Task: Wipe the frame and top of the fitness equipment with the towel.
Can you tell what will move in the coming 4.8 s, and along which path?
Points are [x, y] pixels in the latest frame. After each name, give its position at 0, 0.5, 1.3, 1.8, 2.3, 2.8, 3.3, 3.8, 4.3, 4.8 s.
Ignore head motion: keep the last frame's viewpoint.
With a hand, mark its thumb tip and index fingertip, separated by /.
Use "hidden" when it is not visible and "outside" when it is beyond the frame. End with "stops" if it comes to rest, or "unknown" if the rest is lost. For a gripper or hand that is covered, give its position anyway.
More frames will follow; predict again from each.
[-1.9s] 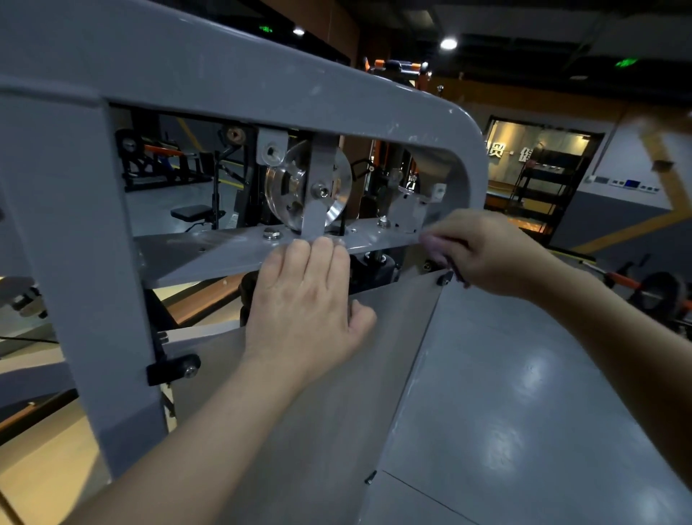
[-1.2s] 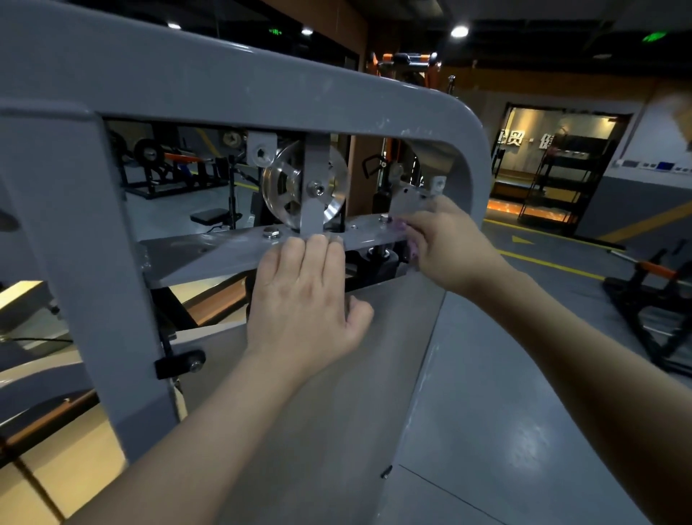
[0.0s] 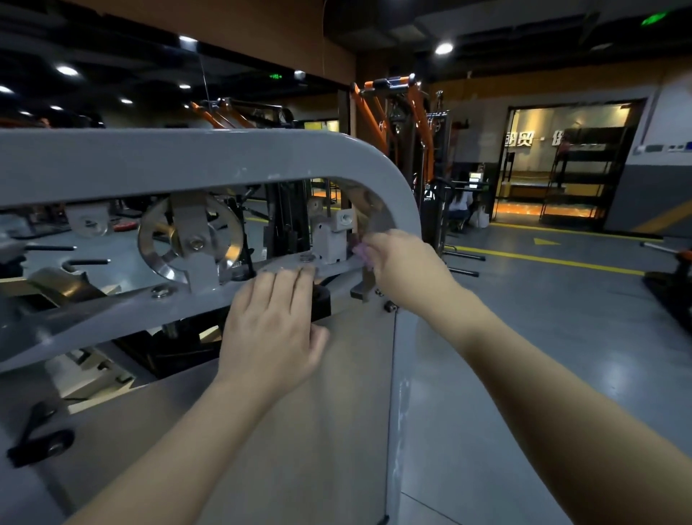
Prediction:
purple and grey cleaning towel: [362, 254] [362, 255] [362, 258] [367, 265] [364, 252] [379, 261] [374, 266] [360, 258] [376, 266] [364, 284]
left hand: [306, 326]/[294, 278] [316, 319]/[292, 277] [315, 322]/[291, 277] [316, 325]/[293, 280] [314, 327]/[294, 279] [322, 326]/[297, 282] [326, 335]/[298, 293] [320, 336]/[296, 286] [321, 336]/[295, 288] [288, 355]/[279, 287]
right hand: [363, 246]/[361, 252] [377, 253]/[372, 255] [367, 254]/[369, 259] [361, 256]/[345, 253] [373, 256]/[366, 259] [382, 257]/[369, 253] [385, 243]/[370, 235] [362, 245]/[359, 249] [368, 252]/[373, 257] [371, 291]/[365, 279]

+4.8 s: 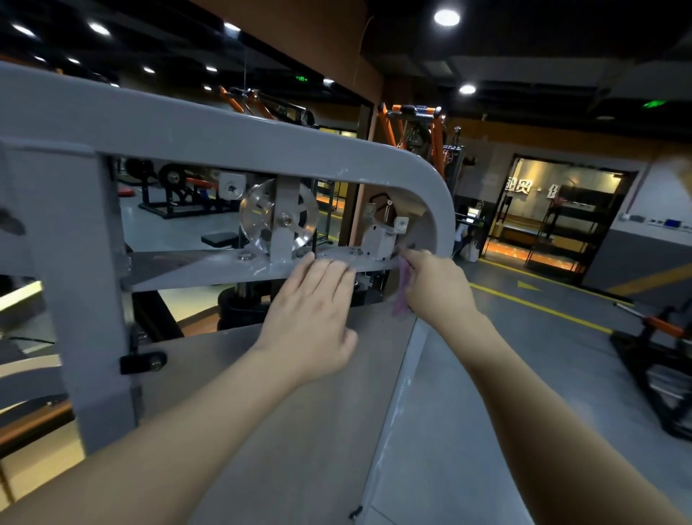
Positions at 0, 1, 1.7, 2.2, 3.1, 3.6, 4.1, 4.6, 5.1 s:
purple and grey cleaning towel: [403, 281] [317, 287] [264, 286] [259, 273] hidden hidden hidden hidden hidden
left hand: [345, 326]/[341, 270] [178, 352]/[193, 304] [103, 305]/[76, 244] [115, 308]/[44, 242] [121, 302]/[29, 241] [123, 304]/[26, 241] [124, 283]/outside [126, 284]/outside [123, 285]/outside
right hand: [409, 289]/[405, 277] [324, 263]/[313, 254] [264, 276]/[269, 269] [249, 273]/[251, 257] [204, 253]/[215, 265] [214, 253]/[218, 246] [211, 258]/[214, 240] [198, 254]/[192, 242] [179, 271]/[172, 283]

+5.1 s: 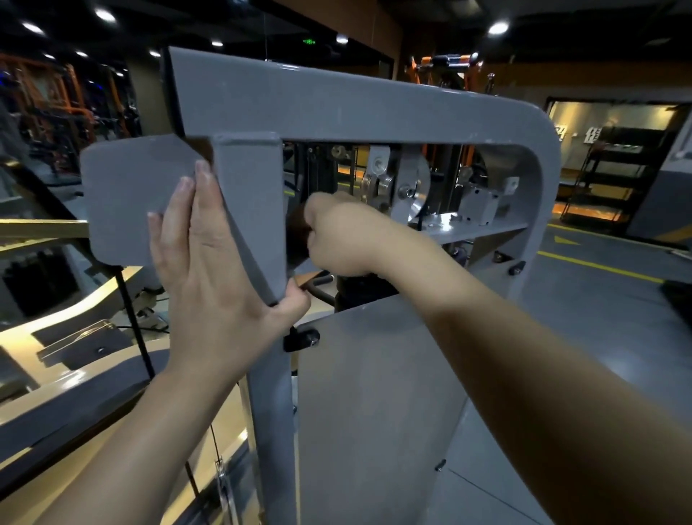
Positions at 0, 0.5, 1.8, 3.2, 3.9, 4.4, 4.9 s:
purple and grey cleaning towel: hidden hidden [364, 253] [413, 237] [326, 255] [340, 255] hidden
right hand: [324, 253]/[329, 264] [313, 250]/[306, 270] [372, 260]/[349, 245] [426, 258]/[413, 237] [331, 246]/[312, 248] [351, 259]/[332, 252] [326, 232]/[313, 227]

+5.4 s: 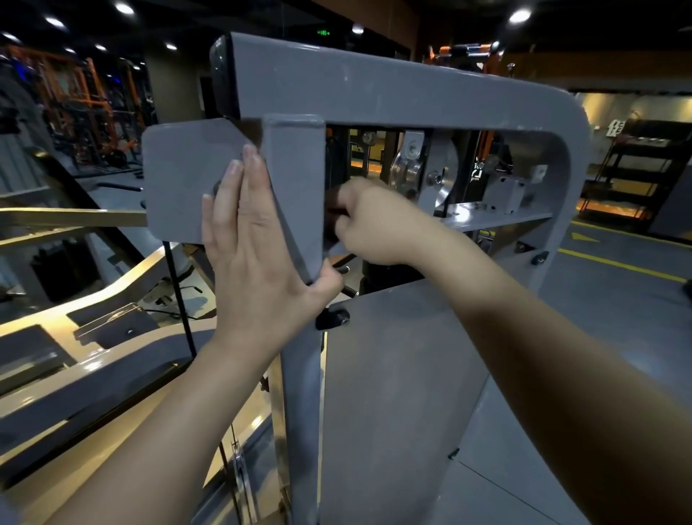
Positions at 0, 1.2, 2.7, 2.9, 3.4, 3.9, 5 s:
purple and grey cleaning towel: hidden [454, 220] [454, 315] [455, 339] [476, 307] [453, 297] [414, 307]
left hand: [320, 252]/[241, 158] [325, 251]/[242, 157] [416, 317]/[414, 290] [426, 306]/[432, 314] [394, 313]/[399, 326] [325, 307]/[326, 307] [349, 318]/[352, 321]
right hand: [337, 216]/[326, 226] [471, 235]/[460, 215] [467, 299]/[452, 288] [454, 319]/[452, 301] [472, 287]/[464, 290] [445, 276]/[439, 281] [421, 294]/[410, 288]

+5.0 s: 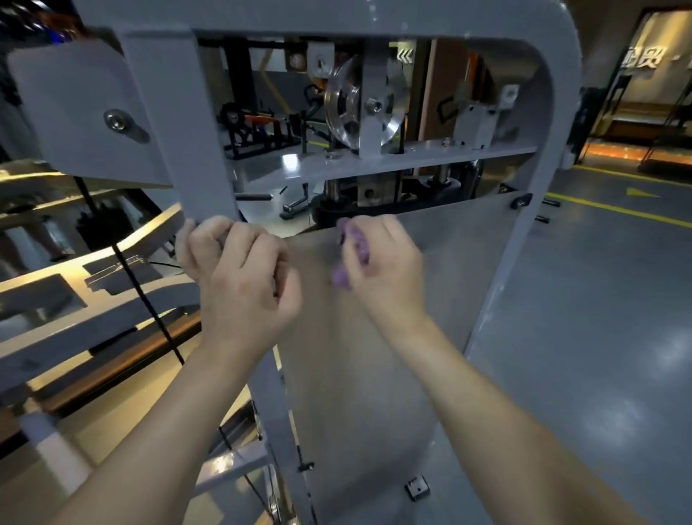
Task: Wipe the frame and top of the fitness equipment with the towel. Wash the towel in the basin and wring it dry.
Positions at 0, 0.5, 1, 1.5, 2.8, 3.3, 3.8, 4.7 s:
purple and grey cleaning towel: [350, 249] [515, 301] [532, 335] [517, 338] [576, 380] [596, 385] [567, 392] [535, 391]
left hand: [269, 256]/[275, 260] [500, 289]/[480, 290] [500, 295]/[501, 306] [494, 288]/[503, 295] [499, 311]/[500, 320] [519, 345]/[554, 385] [532, 380]/[541, 364] [485, 344]/[506, 368]
right hand: [357, 235]/[348, 230] [515, 272]/[508, 276] [549, 344]/[540, 318] [553, 336]/[523, 335] [584, 362]/[579, 362] [611, 362]/[623, 369] [594, 382]/[579, 380] [558, 376]/[561, 378]

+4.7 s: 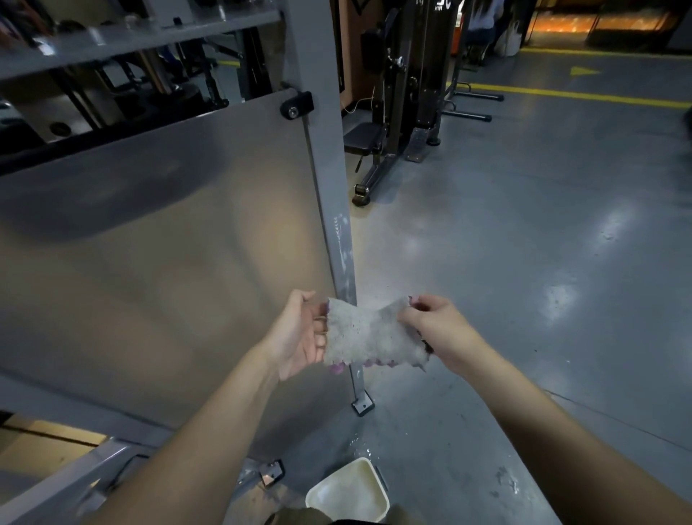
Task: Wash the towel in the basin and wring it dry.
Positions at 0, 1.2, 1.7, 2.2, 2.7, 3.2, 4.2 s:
purple and grey cleaning towel: [374, 336] [337, 284] [353, 272] [374, 222] [349, 209] [351, 211] [351, 256]
left hand: [316, 294]/[347, 315] [329, 269]/[337, 275] [298, 259]/[305, 273] [315, 235]/[326, 206] [298, 213]/[323, 158] [305, 208]/[323, 160] [275, 236]/[279, 235]
right hand: [400, 314]/[402, 316] [343, 277]/[341, 268] [361, 264]/[355, 257] [370, 219]/[369, 212] [353, 214]/[351, 216] [351, 217]/[351, 219] [349, 265]/[344, 258]

